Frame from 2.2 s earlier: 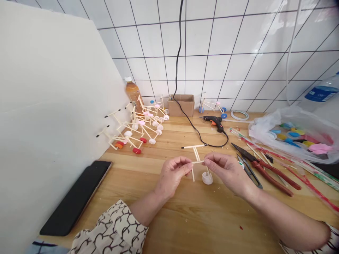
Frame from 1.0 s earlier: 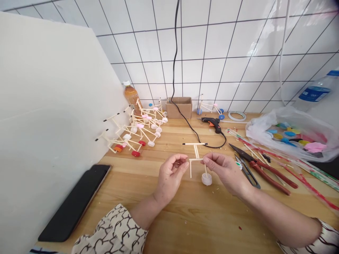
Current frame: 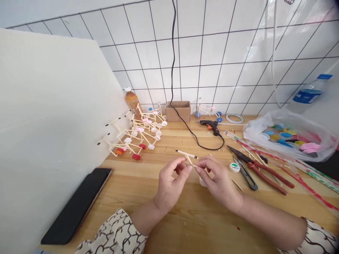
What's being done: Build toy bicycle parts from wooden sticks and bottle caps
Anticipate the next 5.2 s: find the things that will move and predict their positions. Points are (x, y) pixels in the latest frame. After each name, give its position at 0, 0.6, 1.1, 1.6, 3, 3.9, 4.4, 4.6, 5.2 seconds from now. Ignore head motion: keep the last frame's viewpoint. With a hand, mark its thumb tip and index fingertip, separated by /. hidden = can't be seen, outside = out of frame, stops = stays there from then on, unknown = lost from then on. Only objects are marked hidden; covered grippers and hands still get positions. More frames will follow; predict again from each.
wooden stick handlebar and fork frame: (191, 162) (187, 166) (192, 166) (191, 165) (184, 157) stops
white bottle cap wheel with axle: (203, 182) (203, 182) (203, 182) (203, 182) (202, 176) (193, 171) stops
left hand: (189, 167)/(189, 162) (190, 162)/(192, 165) (195, 164)/(194, 169) (195, 165)/(193, 171) (185, 160)/(184, 163) (185, 163)/(184, 165) stops
right hand: (198, 167)/(197, 172) (198, 165)/(197, 164) (200, 163)/(202, 168) (199, 164)/(200, 170) (203, 181)/(203, 180) (192, 175)/(193, 171) (192, 172)/(193, 169) stops

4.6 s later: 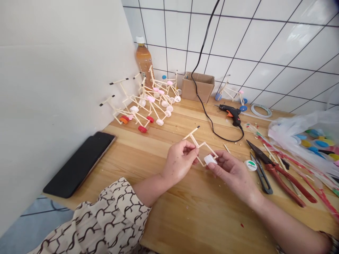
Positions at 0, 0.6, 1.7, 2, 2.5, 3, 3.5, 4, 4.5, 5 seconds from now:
wooden stick handlebar and fork frame: (199, 145) (199, 146) (199, 146) (199, 146) (199, 146) (200, 146) (203, 148) (198, 166) (197, 166) (198, 164)
white bottle cap wheel with axle: (210, 161) (210, 159) (211, 161) (211, 160) (212, 161) (214, 159) (217, 158) (212, 165) (211, 165) (210, 161)
left hand: (199, 150)/(197, 152) (199, 151)/(197, 152) (199, 151)/(198, 152) (199, 150)/(198, 152) (199, 151)/(198, 152) (201, 151)/(200, 152) (203, 158)/(205, 149) (205, 176)/(209, 158) (201, 171)/(207, 160) (203, 167)/(206, 155)
right hand: (208, 163)/(208, 158) (209, 163)/(208, 157) (206, 169)/(211, 152) (205, 169)/(212, 152) (204, 167)/(213, 152) (206, 165)/(214, 150) (210, 164)/(215, 150) (209, 173)/(207, 157) (210, 176)/(208, 155) (214, 171)/(214, 151)

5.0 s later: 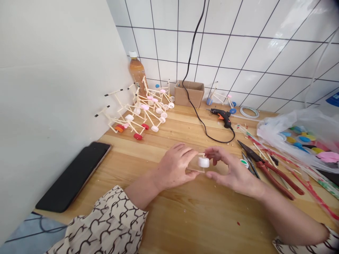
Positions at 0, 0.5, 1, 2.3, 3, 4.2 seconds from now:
wooden stick handlebar and fork frame: (193, 166) (192, 164) (192, 164) (191, 163) (189, 160) (189, 159)
white bottle cap wheel with axle: (203, 162) (202, 159) (203, 159) (201, 158) (199, 155) (199, 154)
black hot glue gun: (223, 114) (223, 114) (223, 114) (223, 114) (223, 114) (240, 134)
left hand: (197, 169)/(199, 156) (197, 165)/(198, 154) (196, 166)/(197, 155) (195, 164)/(198, 153) (193, 163)/(195, 151) (192, 160)/(197, 149)
right hand: (207, 172)/(207, 152) (207, 166)/(203, 157) (209, 165)/(206, 155) (219, 147)/(218, 139) (223, 120)/(225, 120) (240, 144)/(238, 137)

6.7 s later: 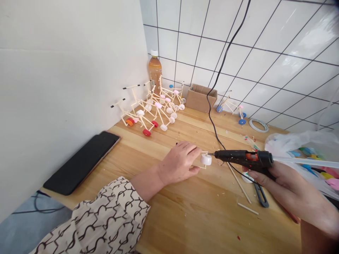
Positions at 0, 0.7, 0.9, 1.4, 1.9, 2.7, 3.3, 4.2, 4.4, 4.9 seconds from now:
wooden stick handlebar and fork frame: (197, 164) (193, 160) (191, 158) (192, 159) (192, 160) (193, 160) (193, 159) (193, 161) (194, 163) (196, 165)
white bottle cap wheel with axle: (206, 159) (204, 154) (204, 152) (204, 153) (204, 153) (205, 153) (205, 154) (205, 155) (207, 157) (207, 161)
black hot glue gun: (248, 159) (257, 155) (254, 158) (246, 163) (246, 164) (251, 141) (254, 127) (226, 126) stops
left hand: (198, 164)/(203, 154) (198, 161)/(201, 148) (197, 159)/(199, 146) (197, 159)/(199, 147) (198, 160)/(200, 148) (199, 161)/(201, 147) (198, 161)/(202, 148) (199, 162)/(203, 150) (199, 164)/(204, 151) (200, 167)/(203, 157)
right hand: (249, 171)/(255, 178) (257, 171)/(250, 162) unknown

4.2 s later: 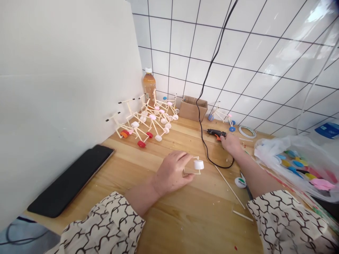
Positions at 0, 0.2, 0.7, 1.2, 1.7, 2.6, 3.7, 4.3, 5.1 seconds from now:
wooden stick handlebar and fork frame: (188, 171) (188, 173) (191, 175) (192, 179) stops
white bottle cap wheel with axle: (199, 164) (200, 166) (201, 170) (201, 173) stops
left hand: (193, 172)/(197, 159) (194, 173)/(197, 160) (195, 176)/(197, 166) (194, 179)/(197, 169) stops
right hand: (219, 135)/(221, 134) (220, 143)/(218, 143) (204, 172)/(201, 164) (201, 175)/(199, 166) stops

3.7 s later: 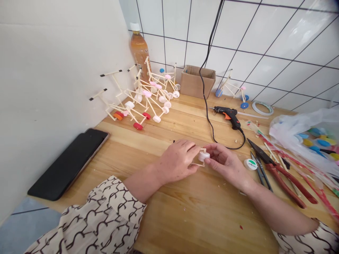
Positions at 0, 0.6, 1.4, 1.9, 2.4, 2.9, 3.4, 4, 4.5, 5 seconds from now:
wooden stick handlebar and fork frame: (195, 163) (195, 163) (195, 163) (195, 163) (195, 163) (193, 163) (190, 163) stops
left hand: (198, 162)/(201, 151) (197, 162)/(201, 151) (198, 162)/(201, 151) (199, 163)/(200, 152) (199, 163)/(201, 152) (196, 164)/(201, 153) (197, 167)/(199, 155) (198, 170)/(200, 158) stops
right hand: (205, 159)/(205, 152) (204, 158)/(203, 151) (205, 158)/(204, 151) (211, 151)/(207, 148) (217, 148)/(213, 144) (216, 147)/(213, 144) stops

